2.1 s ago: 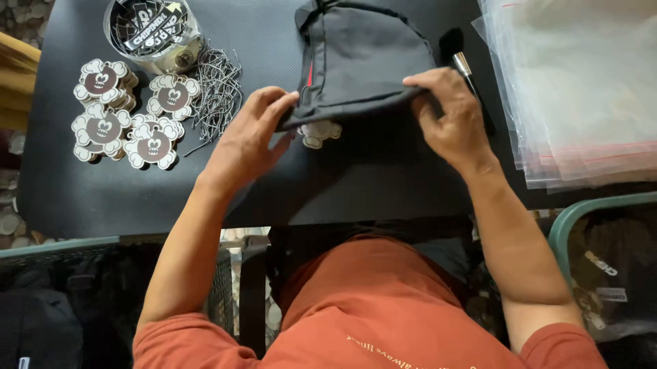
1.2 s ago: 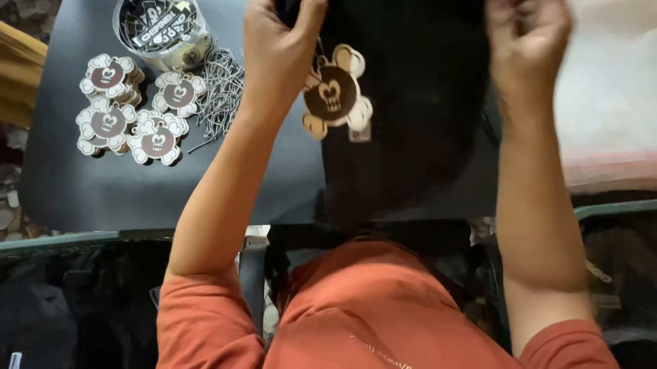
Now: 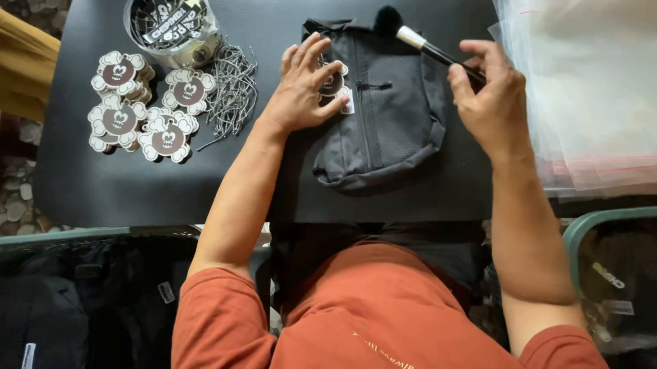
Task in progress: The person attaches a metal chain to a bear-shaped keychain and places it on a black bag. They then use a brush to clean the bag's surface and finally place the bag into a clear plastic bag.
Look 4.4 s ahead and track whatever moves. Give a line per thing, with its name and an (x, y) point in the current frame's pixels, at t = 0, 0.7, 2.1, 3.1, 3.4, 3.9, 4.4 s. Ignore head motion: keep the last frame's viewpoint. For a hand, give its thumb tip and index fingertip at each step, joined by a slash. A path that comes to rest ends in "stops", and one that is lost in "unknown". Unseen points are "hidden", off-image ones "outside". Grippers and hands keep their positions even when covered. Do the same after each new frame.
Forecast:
black zippered bag with bear-shaped tag: (380, 106) (380, 106) (380, 106) (378, 92) (384, 98) stops
black makeup brush: (426, 47) (440, 27) (432, 60) (467, 39) (464, 41) (468, 41) (462, 25)
left hand: (347, 100)/(342, 68) (347, 96)/(342, 71) (351, 96)/(348, 71) (441, 113)/(414, 111) (470, 122)/(448, 113) (452, 126)/(458, 100) (453, 131)/(460, 107)
right hand: (456, 69)/(463, 47) (428, 20)/(434, 29) (415, 60)/(419, 77) (457, 53)/(451, 49) (446, 59)/(451, 53) (455, 70)/(460, 57) (474, 28)/(471, 35)

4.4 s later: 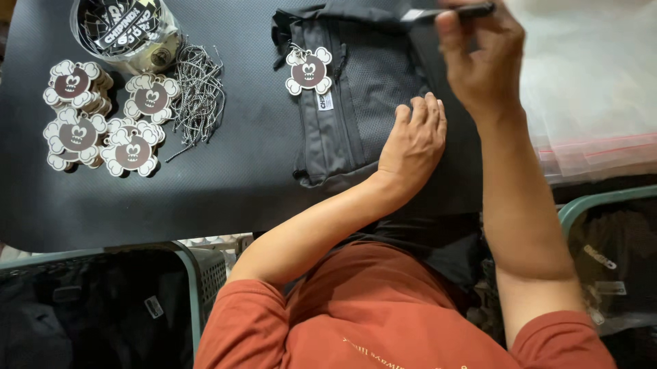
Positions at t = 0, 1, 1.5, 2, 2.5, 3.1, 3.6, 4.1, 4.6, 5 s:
black zippered bag with bear-shaped tag: (361, 94) (354, 95) (354, 96) (362, 98) (361, 98) (359, 83) (352, 78) (344, 78) (345, 84) (345, 99)
black makeup brush: (433, 14) (376, 103) (371, 102) (466, 47) stops
left hand: (434, 125)/(439, 99) (384, 176)/(375, 170) (333, 123)/(318, 136) (299, 57)/(277, 55) (306, 44)/(299, 48) (304, 41)/(285, 46) (303, 32)/(305, 24) (299, 30)/(298, 22) (310, 39)/(301, 30) (320, 51)/(309, 40)
right hand: (445, 18)/(444, 24) (370, 75)/(377, 91) (384, 68)/(384, 84) (457, 77)/(457, 59) (397, 45)/(420, 23) (422, 18)/(425, 9) (415, 18)/(417, 9) (409, 29)/(407, 15) (402, 36)/(406, 19) (437, 26)/(438, 18)

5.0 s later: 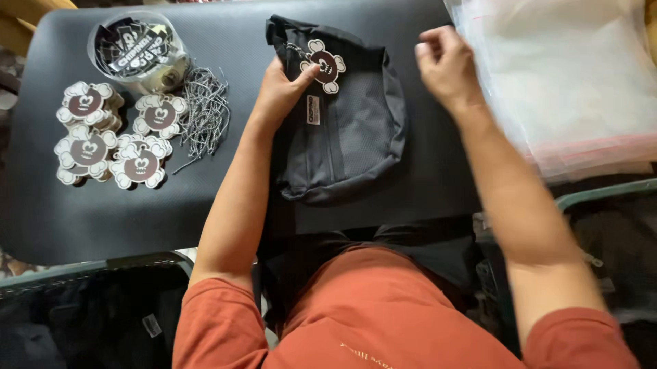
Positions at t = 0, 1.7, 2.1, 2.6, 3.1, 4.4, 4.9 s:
black zippered bag with bear-shaped tag: (342, 111) (354, 127) (354, 127) (354, 127) (354, 127) (360, 116) (355, 113)
clear plastic bag: hidden (501, 24) (367, 28) (356, 31) (344, 27) (317, 12) (321, 18)
left hand: (318, 68)/(308, 59) (370, 61)/(350, 31) (330, 49)/(316, 31) (331, 76)/(307, 48) (297, 28)/(291, 38) (279, 37)/(278, 34) (314, 56)/(311, 55)
right hand: (423, 46)/(423, 39) (462, 16)/(463, 5) (349, 51)/(350, 45) (386, 41)/(389, 37) (384, 40)/(422, 19) (395, 62)/(405, 48) (398, 57)/(414, 56)

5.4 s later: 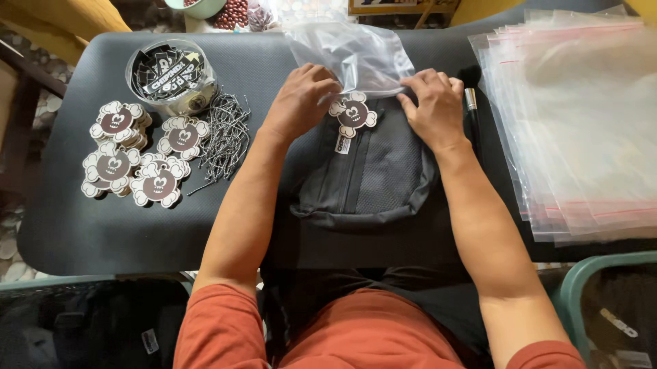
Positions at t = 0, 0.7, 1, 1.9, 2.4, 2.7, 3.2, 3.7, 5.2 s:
black zippered bag with bear-shaped tag: (372, 147) (373, 149) (363, 144) (362, 147) (364, 146) (362, 146) (367, 135) (368, 137) (364, 102)
clear plastic bag: (351, 59) (369, 65) (365, 61) (367, 68) (376, 63) (369, 64) (371, 68) (371, 75) (363, 85)
left hand: (335, 99)/(339, 92) (322, 103)/(314, 80) (315, 99)/(319, 83) (318, 110)/(314, 80) (321, 106)/(319, 81) (319, 108)/(317, 83) (318, 108)/(313, 94) (316, 126)/(307, 118) (310, 149)/(306, 142)
right hand: (399, 96)/(403, 81) (423, 111)/(440, 104) (418, 95)/(434, 97) (411, 108)/(437, 93) (416, 97)/(441, 83) (420, 104)/(441, 78) (419, 105)/(430, 85) (411, 113)/(438, 85) (393, 172)/(399, 158)

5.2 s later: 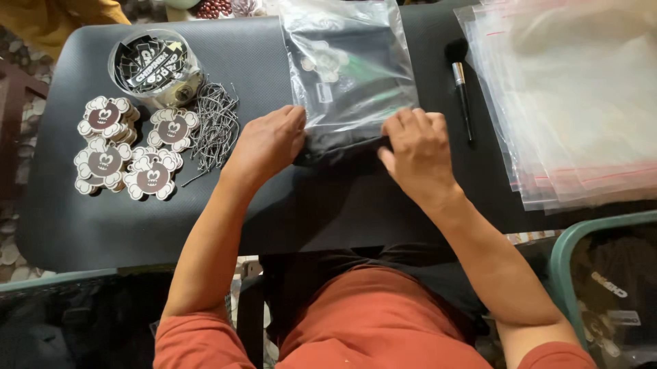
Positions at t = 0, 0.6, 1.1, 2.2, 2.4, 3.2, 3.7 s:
black zippered bag with bear-shaped tag: (351, 84) (353, 84) (349, 70) (342, 60) (342, 59) (346, 64) (351, 72)
clear plastic bag: (349, 67) (351, 67) (349, 67) (345, 68) (344, 66) (346, 74) (352, 82)
left hand: (300, 135)/(296, 128) (308, 122)/(300, 121) (309, 125)/(303, 123) (306, 142)/(300, 139) (307, 137)/(298, 129) (329, 139)/(326, 128) (328, 151)/(324, 147)
right hand: (384, 154)/(389, 139) (351, 165)/(343, 140) (356, 118)/(356, 124) (342, 136)/(361, 114) (334, 128)/(354, 118) (422, 100)/(424, 99) (400, 124)/(396, 119)

